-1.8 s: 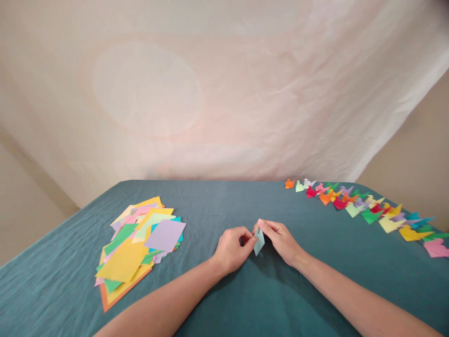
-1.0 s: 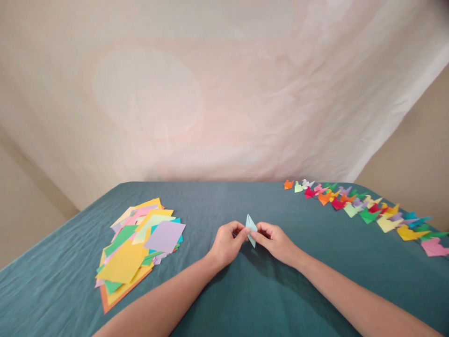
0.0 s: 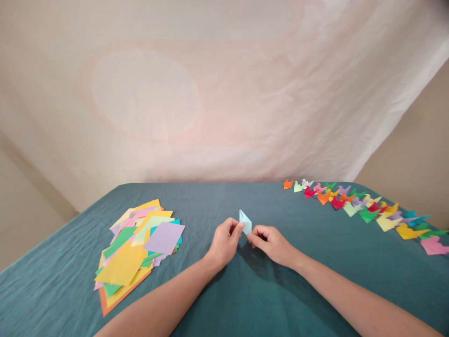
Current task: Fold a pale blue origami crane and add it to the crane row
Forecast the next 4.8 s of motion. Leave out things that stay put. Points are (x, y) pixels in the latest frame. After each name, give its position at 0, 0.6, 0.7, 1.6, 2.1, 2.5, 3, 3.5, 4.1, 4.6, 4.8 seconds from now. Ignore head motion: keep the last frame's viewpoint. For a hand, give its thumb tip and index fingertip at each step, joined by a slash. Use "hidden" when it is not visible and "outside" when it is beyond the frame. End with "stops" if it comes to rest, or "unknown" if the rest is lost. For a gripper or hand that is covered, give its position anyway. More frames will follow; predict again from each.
pale blue origami crane: (246, 224) (252, 231) (253, 231) (251, 239) (251, 245) (251, 246) (251, 248) (251, 248) stops
left hand: (243, 224)/(240, 234) (250, 231)/(248, 240) (249, 229)/(251, 233) (250, 232)/(251, 233) (256, 239)/(255, 238) (256, 238)/(256, 239) (257, 241)/(258, 242) (257, 239)/(258, 241) (255, 238)/(255, 240) (255, 236)/(255, 238) (254, 234)/(256, 236)
right hand: (248, 236)/(254, 246) (254, 229)/(255, 238) (256, 228)/(256, 238) (257, 228)/(256, 236) (256, 230)/(252, 231) (256, 232)/(251, 227) (256, 234)/(253, 233) stops

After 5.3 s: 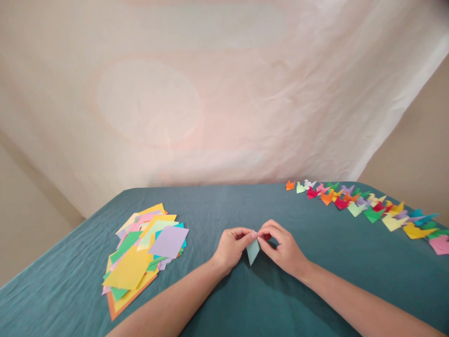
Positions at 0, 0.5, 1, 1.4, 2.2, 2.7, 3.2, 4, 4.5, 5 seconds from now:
right hand: (261, 239)/(258, 238) (260, 240)/(259, 240) (255, 244)/(260, 251) (259, 240)/(261, 248) (261, 238)/(259, 238) (262, 236)/(258, 237) (262, 237)/(258, 237) (260, 239)/(259, 240) stops

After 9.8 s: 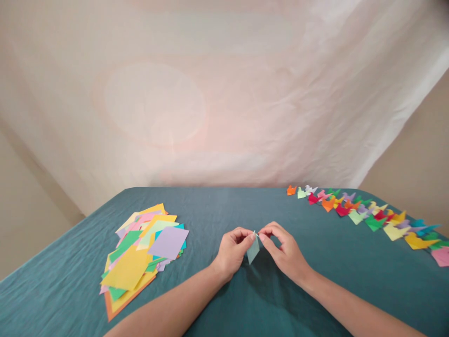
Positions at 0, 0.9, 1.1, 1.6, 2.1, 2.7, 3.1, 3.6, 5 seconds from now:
pale blue origami crane: (253, 249) (259, 247) (259, 248) (258, 248) (257, 243) (256, 239) stops
left hand: (257, 236)/(257, 240) (258, 239)/(257, 242) (259, 240)/(258, 242) (258, 240)/(257, 241) (255, 236)/(256, 234) (250, 239)/(251, 231) (252, 249)/(261, 242) stops

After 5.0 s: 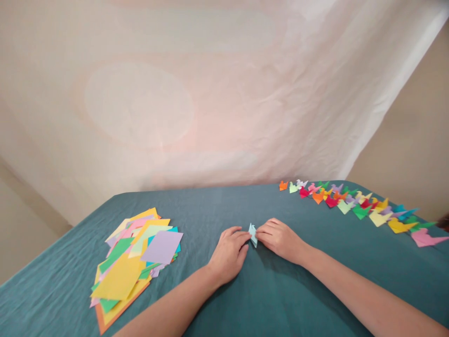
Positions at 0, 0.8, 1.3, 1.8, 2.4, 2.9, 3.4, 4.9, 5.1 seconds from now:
left hand: (246, 247)/(256, 238) (247, 246)/(257, 233) (255, 253)/(259, 239) stops
right hand: (261, 238)/(256, 241) (259, 234)/(260, 239) (259, 233)/(259, 238) (259, 234)/(260, 237) (259, 234)/(260, 238) (259, 235)/(260, 237) (267, 234)/(254, 230) (269, 247)/(255, 241) (268, 247)/(255, 242)

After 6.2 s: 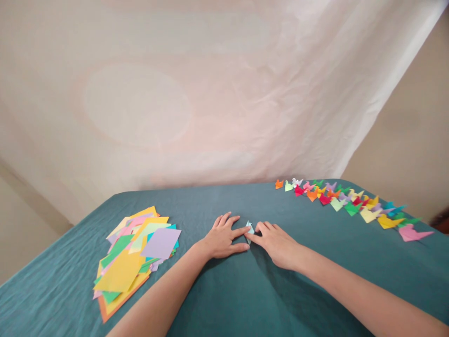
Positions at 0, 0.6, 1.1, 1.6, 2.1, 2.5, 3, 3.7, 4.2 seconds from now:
right hand: (267, 246)/(246, 236) (271, 247)/(252, 240) (268, 243)/(252, 240) (255, 233)/(254, 232) (254, 233)/(254, 235) (253, 234)/(255, 236) (254, 235)/(253, 237) (252, 237)/(252, 234) (251, 238)/(253, 243)

